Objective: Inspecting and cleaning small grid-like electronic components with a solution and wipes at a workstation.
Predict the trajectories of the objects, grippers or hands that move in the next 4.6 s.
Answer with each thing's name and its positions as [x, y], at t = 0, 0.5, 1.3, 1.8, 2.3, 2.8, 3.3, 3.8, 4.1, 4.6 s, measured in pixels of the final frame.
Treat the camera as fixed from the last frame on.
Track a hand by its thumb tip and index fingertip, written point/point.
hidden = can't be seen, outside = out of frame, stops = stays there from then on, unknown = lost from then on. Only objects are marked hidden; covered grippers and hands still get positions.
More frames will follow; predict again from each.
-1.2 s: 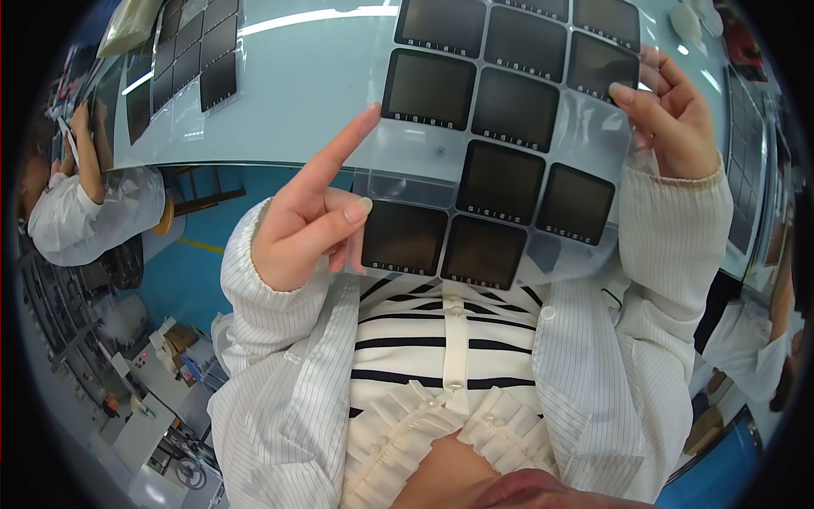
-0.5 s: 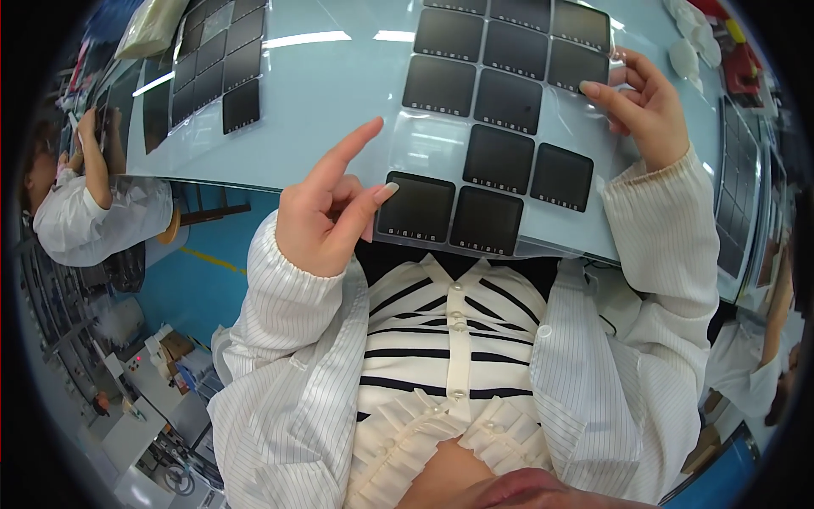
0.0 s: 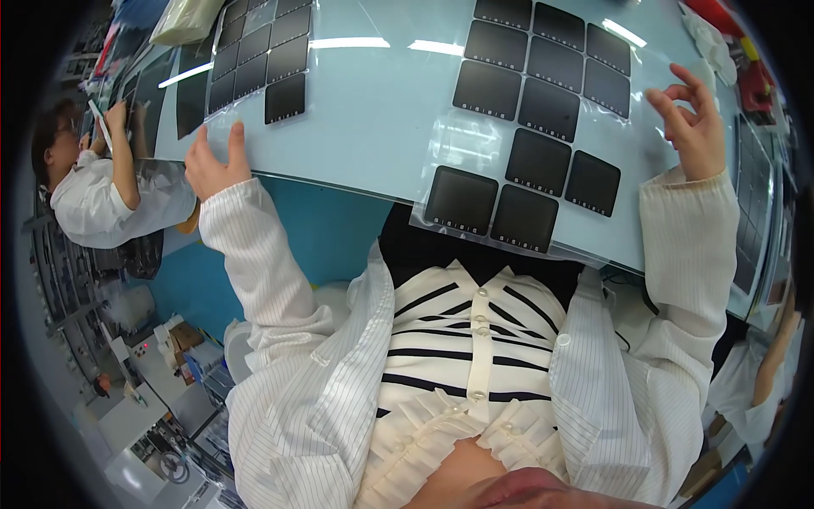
clear plastic sheet of black panels: [253, 51] [251, 58] [333, 100] [331, 103] [321, 112] [327, 113] [330, 97] [329, 102] [324, 104] [312, 109]
small black square panel: [285, 98] [292, 97] [330, 173] [341, 180] [349, 136] outside [600, 109] [594, 109] [590, 107] [597, 108]
small black square panel: [287, 59] [290, 60] [329, 97] [367, 136] [370, 138] [372, 139] [374, 140] [375, 148] [374, 144] [366, 135]
small black square panel: [251, 75] [246, 79] [312, 130] [311, 136] [307, 144] [312, 141] [318, 139] [316, 146] [309, 145] [305, 147]
left hand: [242, 123]/[204, 129] [235, 124]/[190, 112] [278, 262]/[377, 192] [328, 206]/[364, 205] [356, 169]/[397, 179] [343, 190]/[379, 157] [303, 208]/[389, 172] [357, 186]/[385, 183] [363, 186]/[384, 172] [374, 182]/[386, 167]
right hand: [649, 92]/[669, 68] [683, 113]/[686, 82] [403, 203]/[371, 144] [372, 268]/[369, 172] [379, 135]/[373, 121] [619, 3]/outside [612, 135]/[615, 117] [605, 136]/[608, 119] [603, 134]/[606, 113] [388, 160]/[378, 124]

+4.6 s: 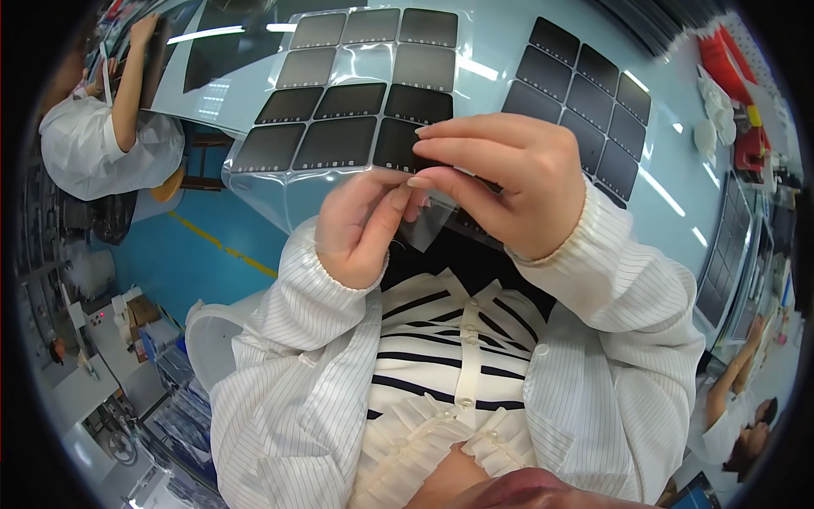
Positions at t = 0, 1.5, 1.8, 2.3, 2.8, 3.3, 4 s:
clear plastic sheet of black panels: [350, 102] [369, 101] [375, 107] [293, 77] [337, 33] [295, 6] [333, 16]
small black square panel: [404, 145] [504, 150] stops
small black square panel: [334, 143] [342, 137] [341, 142] [347, 53] [604, 204] [580, 252] [578, 245]
left hand: [404, 196]/[417, 182] [386, 210]/[379, 161] [376, 214]/[384, 173] [345, 177]/[351, 109] [262, 111]/[217, 54] [255, 81]/[202, 71] [456, 212]/[458, 171]
right hand: [430, 178]/[430, 139] [510, 177]/[524, 153] [378, 191]/[374, 152] [382, 10]/[381, 16] [621, 237]/[634, 223] [589, 280]/[600, 275] [584, 276]/[592, 265]

